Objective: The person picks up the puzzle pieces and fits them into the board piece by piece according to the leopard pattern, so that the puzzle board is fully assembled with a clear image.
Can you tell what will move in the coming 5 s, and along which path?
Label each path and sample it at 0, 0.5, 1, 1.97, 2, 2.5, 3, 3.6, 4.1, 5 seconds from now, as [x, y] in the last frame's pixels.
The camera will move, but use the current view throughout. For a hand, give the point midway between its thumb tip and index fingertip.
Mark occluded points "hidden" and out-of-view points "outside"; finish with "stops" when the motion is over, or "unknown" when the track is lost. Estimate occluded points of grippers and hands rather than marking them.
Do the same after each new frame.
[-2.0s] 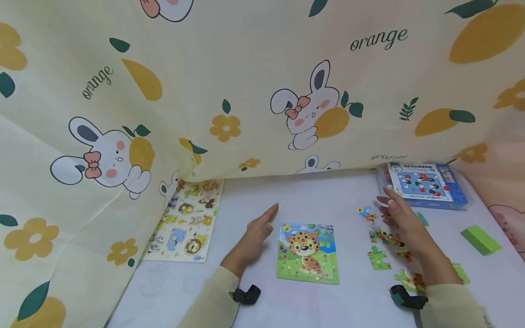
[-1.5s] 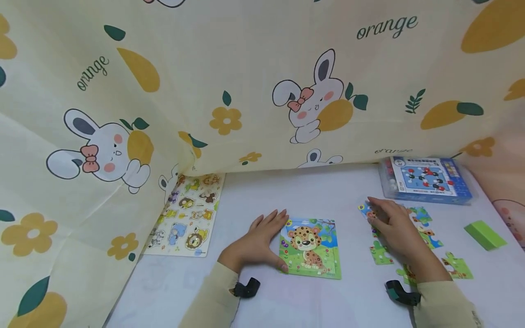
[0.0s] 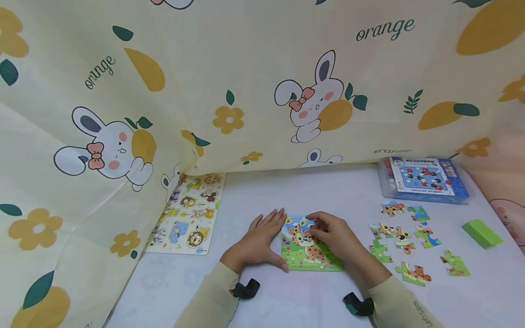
leopard forehead puzzle piece: [392, 210] [392, 210] [392, 210] [392, 210] [392, 210] [392, 210] [392, 210] [385, 210] [383, 210] [342, 218]
right hand: [313, 224] [314, 235] [304, 237] [319, 222] [322, 220] [392, 192] [414, 199] [394, 214] [396, 213] [356, 213]

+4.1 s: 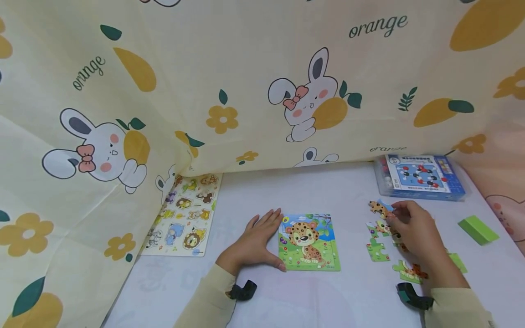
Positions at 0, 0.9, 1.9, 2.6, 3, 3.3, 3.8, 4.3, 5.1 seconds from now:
leopard forehead puzzle piece: [380, 209] [339, 217] [304, 226] stops
right hand: [393, 211] [352, 212] [315, 219] [307, 238] [309, 233] [326, 222] [387, 198] [436, 192] [415, 215]

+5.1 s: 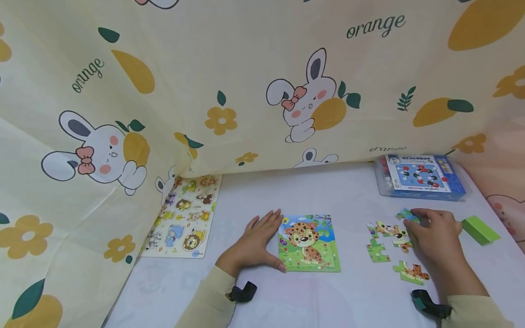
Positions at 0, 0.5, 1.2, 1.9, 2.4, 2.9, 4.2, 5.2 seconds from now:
blue corner puzzle piece with branches: [409, 216] [396, 211] [346, 230] [326, 226] [323, 224] stops
right hand: [416, 216] [402, 209] [352, 224] [330, 220] [328, 223] [323, 237] [390, 205] [381, 228]

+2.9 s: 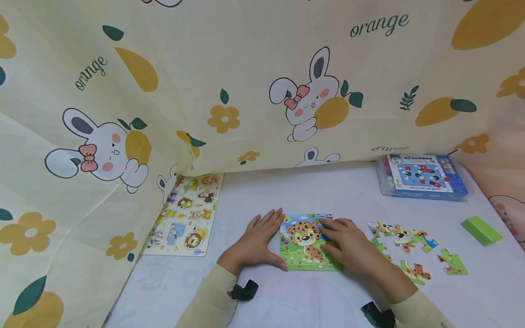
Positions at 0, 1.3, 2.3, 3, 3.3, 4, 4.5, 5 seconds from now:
puzzle piece with flowers and leopard cheek: [381, 228] [381, 228] [380, 228] [379, 228] [379, 229] [366, 227] [329, 234] [300, 239]
right hand: [324, 237] [392, 205] [382, 228] [384, 227] [384, 228] [373, 222] [341, 233] [314, 241]

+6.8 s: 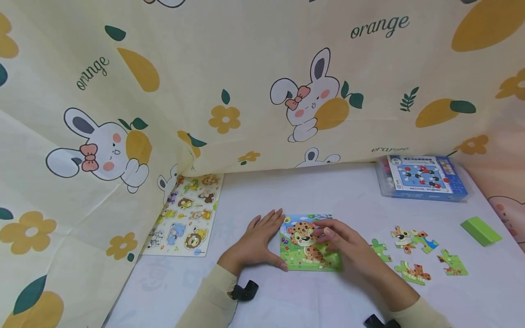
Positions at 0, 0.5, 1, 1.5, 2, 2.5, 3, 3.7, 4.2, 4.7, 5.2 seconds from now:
leopard face puzzle piece: [402, 238] [402, 238] [402, 238] [402, 238] [402, 236] [399, 234] [366, 236] [321, 241] [306, 239] stops
right hand: [324, 226] [370, 213] [414, 207] [422, 211] [402, 234] [402, 229] [371, 230] [331, 240] [316, 238] [314, 236] [322, 229]

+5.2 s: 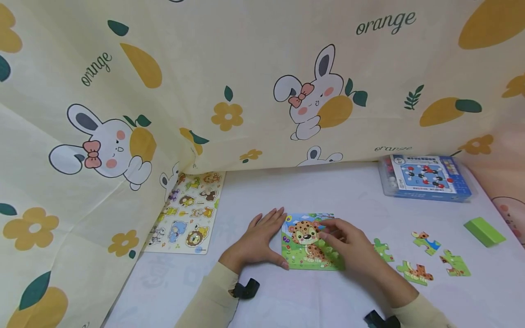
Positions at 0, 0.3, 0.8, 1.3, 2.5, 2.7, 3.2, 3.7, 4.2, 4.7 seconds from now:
green and blue edge puzzle piece: [427, 242] [427, 242] [427, 242] [427, 242] [417, 235] [409, 234] [381, 232] [361, 233] [339, 231] [331, 231]
right hand: [324, 229] [347, 224] [397, 214] [441, 211] [421, 231] [410, 230] [386, 230] [364, 229] [351, 229] [341, 229]

